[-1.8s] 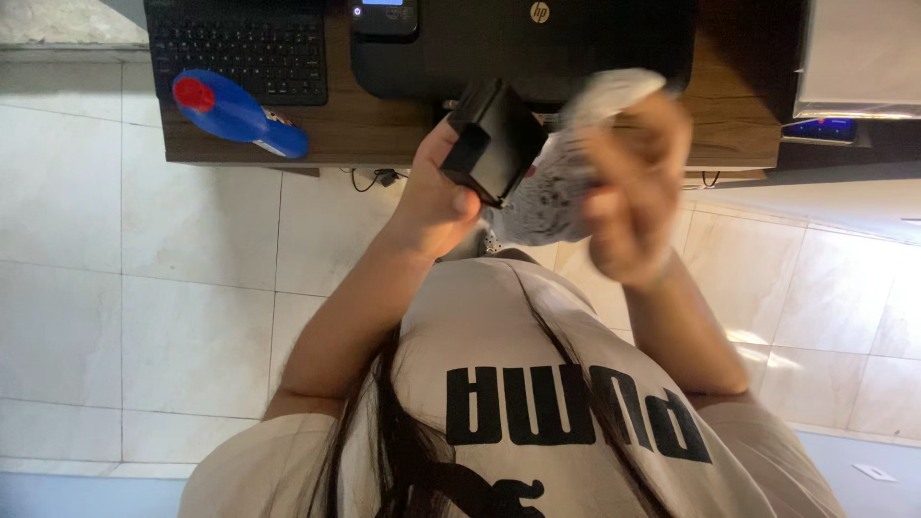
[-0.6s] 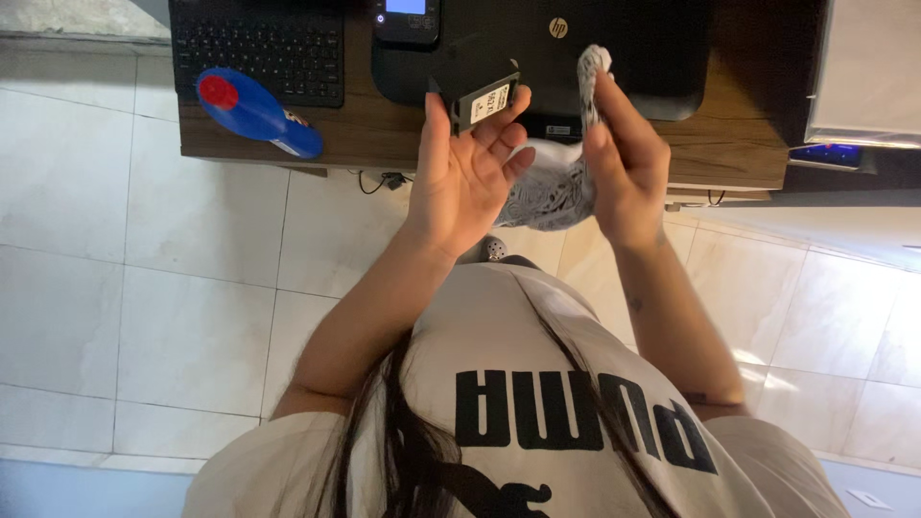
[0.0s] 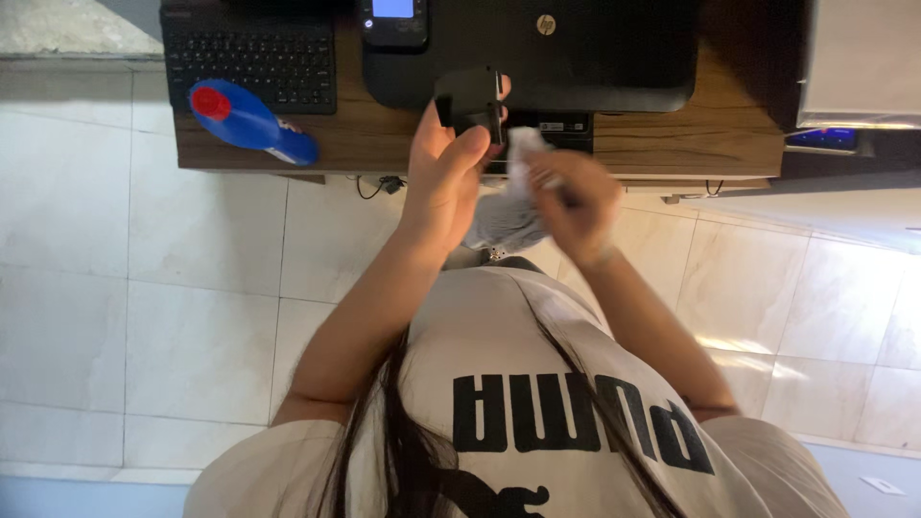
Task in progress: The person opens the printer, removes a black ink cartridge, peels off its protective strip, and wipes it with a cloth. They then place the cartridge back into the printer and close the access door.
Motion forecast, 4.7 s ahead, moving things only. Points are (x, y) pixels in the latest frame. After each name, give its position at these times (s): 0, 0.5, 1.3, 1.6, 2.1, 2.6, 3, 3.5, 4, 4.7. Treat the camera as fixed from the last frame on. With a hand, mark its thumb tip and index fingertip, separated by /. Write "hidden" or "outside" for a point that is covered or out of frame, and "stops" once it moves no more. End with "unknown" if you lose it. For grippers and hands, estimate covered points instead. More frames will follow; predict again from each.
black ink cartridge: (469, 104) (279, 178) (244, 210) (492, 194) (650, 266) (646, 247) (644, 247) (671, 247) (636, 197) (589, 164)
white patterned cloth: (509, 199) (644, 183) (618, 181) (626, 189) (694, 202) (640, 194) (596, 243) (684, 117) (677, 156) (677, 156)
left hand: (476, 139)/(480, 87) (247, 202)/(284, 154) (250, 249)/(241, 187) (490, 238)/(497, 164) (644, 295)/(663, 247) (650, 274)/(663, 233) (600, 248)/(604, 210) (654, 168)/(691, 137) (644, 214)/(649, 157) (599, 191)/(596, 136)
right hand: (542, 182)/(538, 164) (754, 126)/(764, 114) (696, 138)/(710, 139) (657, 215)/(676, 166) (738, 232)/(767, 199) (646, 268)/(662, 236) (650, 265)/(662, 237) (678, 264)/(690, 239) (649, 218)/(656, 182) (728, 52)/(729, 49)

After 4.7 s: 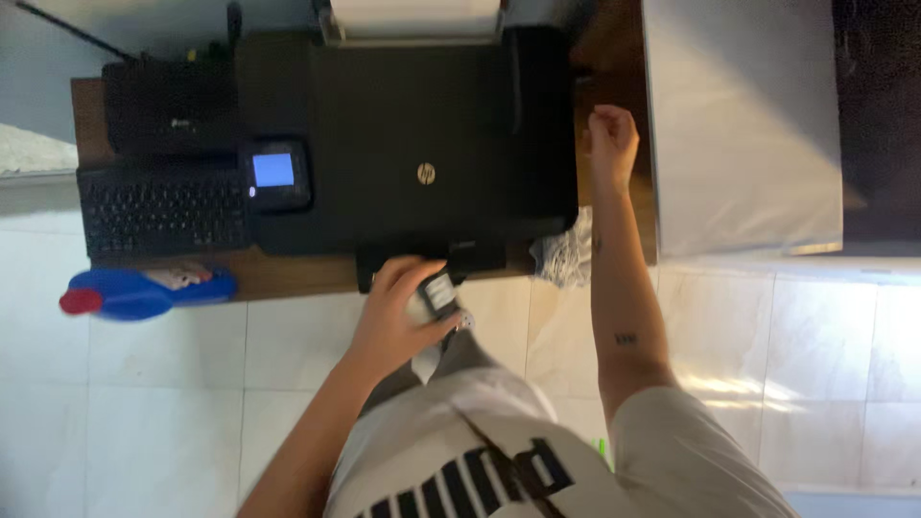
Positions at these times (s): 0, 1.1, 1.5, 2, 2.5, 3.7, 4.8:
black ink cartridge: (439, 295) (398, 255) (404, 265) (392, 321) (366, 389) (338, 369) (372, 290)
left hand: (454, 321)/(441, 266) (424, 288)/(401, 240) (430, 294)/(408, 244) (421, 345)/(401, 279) (390, 390)/(372, 348) (367, 389)/(349, 334) (360, 295)/(384, 273)
right hand: (595, 114)/(597, 110) (553, 100)/(568, 80) (571, 118)/(578, 110) (563, 233)/(563, 258) (391, 398)/(395, 338) (453, 337)/(445, 367) (502, 192)/(514, 171)

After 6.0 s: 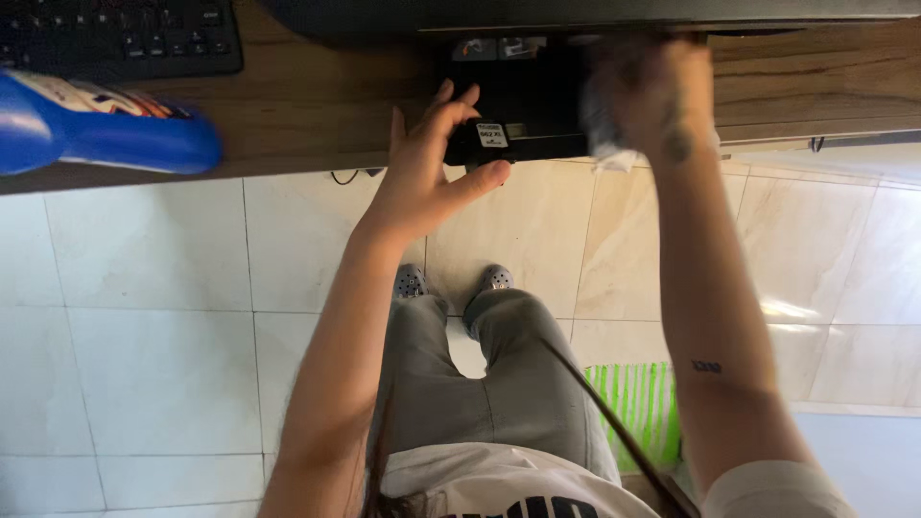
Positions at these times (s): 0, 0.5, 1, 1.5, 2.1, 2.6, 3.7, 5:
black ink cartridge: (486, 141) (371, 122) (352, 115) (372, 124) (336, 140) stops
white patterned cloth: (616, 108) (557, 71) (535, 74) (524, 75) (525, 67) (442, 114) (200, 336) (537, 298)
blue bottle with red cap: (79, 127) (79, 127) (79, 127) (79, 127) (79, 127) (79, 127) (295, 174) (763, 178)
left hand: (509, 173)/(482, 126) (414, 160)/(368, 79) (386, 157)/(350, 88) (382, 153)/(377, 84) (415, 155)/(394, 80) (336, 166)/(278, 126) (306, 229)/(298, 222) (534, 222)/(537, 210)
right hand: (591, 57)/(590, 42) (524, 73)/(527, 53) (525, 67)/(523, 48) (515, 67)/(516, 48) (514, 66)/(511, 46) (532, 133)/(531, 107) (371, 207)/(352, 116) (715, 217)/(733, 129)

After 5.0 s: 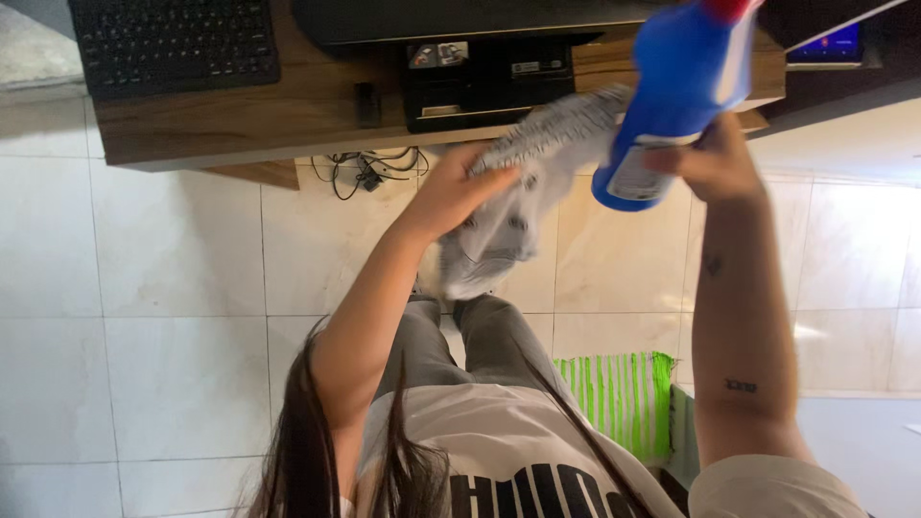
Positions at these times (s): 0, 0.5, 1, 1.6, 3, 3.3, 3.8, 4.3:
white patterned cloth: (515, 184) (499, 120) (525, 176) (489, 159) (476, 173) (479, 174) stops
blue bottle with red cap: (671, 104) (581, 200) (604, 183) (692, 139) (673, 98) (675, 110) (610, 163) (691, 60)
left hand: (514, 176)/(517, 176) (465, 130)/(488, 119) (514, 174)/(493, 124) (485, 156)/(474, 143) (469, 178)/(460, 164) (470, 177)/(461, 163) (472, 175)/(470, 159) (488, 183)/(470, 163)
right hand: (653, 159)/(657, 95) (576, 257)/(530, 177) (604, 242)/(563, 189) (690, 166)/(712, 128) (621, 117)/(634, 114) (626, 127)/(639, 124) (608, 197)/(612, 152) (653, 86)/(682, 60)

